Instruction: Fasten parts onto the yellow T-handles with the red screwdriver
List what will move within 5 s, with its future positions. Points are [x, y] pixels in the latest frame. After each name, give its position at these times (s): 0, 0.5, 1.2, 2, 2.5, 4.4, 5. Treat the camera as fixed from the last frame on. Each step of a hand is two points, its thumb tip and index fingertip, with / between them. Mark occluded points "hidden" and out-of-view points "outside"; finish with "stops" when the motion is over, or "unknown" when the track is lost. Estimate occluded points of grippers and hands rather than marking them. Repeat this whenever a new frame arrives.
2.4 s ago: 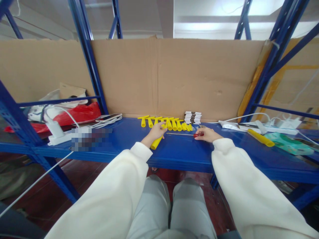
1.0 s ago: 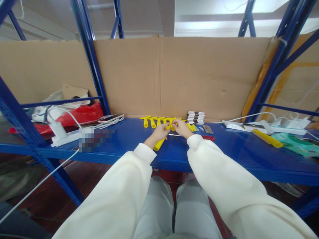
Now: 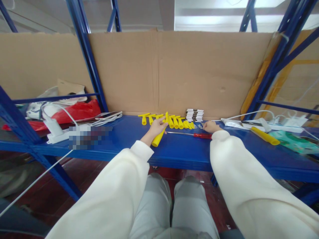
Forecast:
yellow T-handle: [160, 135] [174, 130] [193, 126] [168, 127] [171, 131] stops
left hand: [168, 124]/[167, 116] [181, 119]/[181, 115] [198, 121]/[201, 120] [170, 126]/[179, 121] [173, 130]/[183, 128] [175, 130]/[184, 127] [178, 133]/[185, 131]
right hand: [204, 129]/[202, 130] [203, 118]/[202, 120] [201, 120]/[201, 120] [202, 130]/[196, 130] [201, 129]/[195, 129] unknown

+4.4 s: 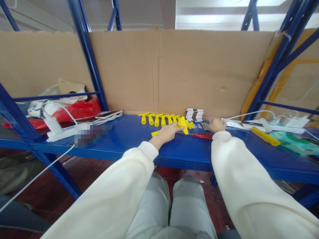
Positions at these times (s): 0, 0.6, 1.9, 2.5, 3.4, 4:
yellow T-handle: [171, 129] [172, 131] [171, 131] [173, 130] [176, 106] [142, 116]
left hand: [174, 130]/[184, 126] [177, 132]/[184, 130] [176, 131]/[180, 129] [176, 130]/[181, 123] [164, 116]/[165, 108] [141, 120]/[140, 119]

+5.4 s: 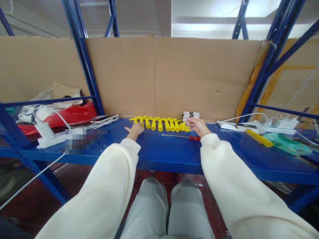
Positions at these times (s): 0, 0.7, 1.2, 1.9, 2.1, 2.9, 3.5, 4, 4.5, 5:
yellow T-handle: [258, 137] [258, 137] [258, 137] [258, 137] [258, 137] [257, 134] [202, 94] [175, 118] [170, 119] [165, 121]
black and white card sleeve: hidden hidden hidden hidden hidden hidden [193, 86] [165, 117] [166, 116] [169, 119]
left hand: [142, 126]/[144, 122] [141, 127]/[142, 124] [140, 128]/[140, 124] [146, 121]/[149, 120] [146, 121]/[150, 120] [146, 122]/[149, 120] [161, 106]/[158, 99] [159, 119]/[158, 118] [172, 121]/[172, 117] [170, 119]/[170, 118]
right hand: [186, 119]/[188, 119] [185, 119]/[187, 119] [185, 120]/[187, 120] [197, 116]/[197, 117] [222, 126]/[223, 123] [258, 135]/[259, 131] [207, 104]/[209, 97] [182, 122]/[180, 114] [177, 123]/[177, 113] [174, 118]/[173, 119]

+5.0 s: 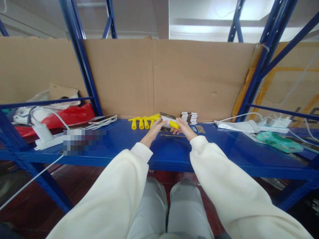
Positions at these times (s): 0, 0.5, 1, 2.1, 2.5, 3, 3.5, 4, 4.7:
yellow T-handle: [163, 121] [160, 121] [153, 121] [159, 127] [161, 127] [161, 127] [161, 127] [160, 128] [158, 129]
black and white card sleeve: [167, 119] [168, 120] [178, 116] [192, 111] [189, 111] [189, 112] [192, 115] stops
left hand: [169, 119]/[168, 118] [159, 111]/[166, 114] [159, 118]/[156, 120] [162, 125]/[159, 118] [164, 125]/[163, 119] [166, 125]/[164, 120] [166, 125]/[163, 119] [164, 125]/[162, 118] [161, 125]/[160, 119]
right hand: [173, 119]/[171, 120] [175, 122]/[178, 123] [186, 114]/[188, 117] [199, 111]/[200, 109] [195, 109]/[196, 108] [193, 113]/[196, 109] [193, 113]/[196, 110] [194, 114]/[196, 109] [190, 125]/[190, 120]

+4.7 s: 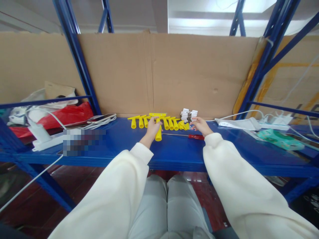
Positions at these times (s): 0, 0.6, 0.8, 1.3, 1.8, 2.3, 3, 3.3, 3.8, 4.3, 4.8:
red screwdriver: [187, 135] [187, 135] [187, 135] [187, 135] [187, 136] [187, 135] [187, 128] stops
yellow T-handle: [159, 127] [159, 128] [159, 129] [158, 129] [154, 131] [153, 134] stops
left hand: [161, 123]/[159, 117] [162, 124]/[159, 117] [162, 124]/[157, 118] [161, 122]/[155, 115] [159, 121]/[157, 118] [159, 125]/[160, 124] [159, 126]/[160, 125] [160, 128]/[161, 127] stops

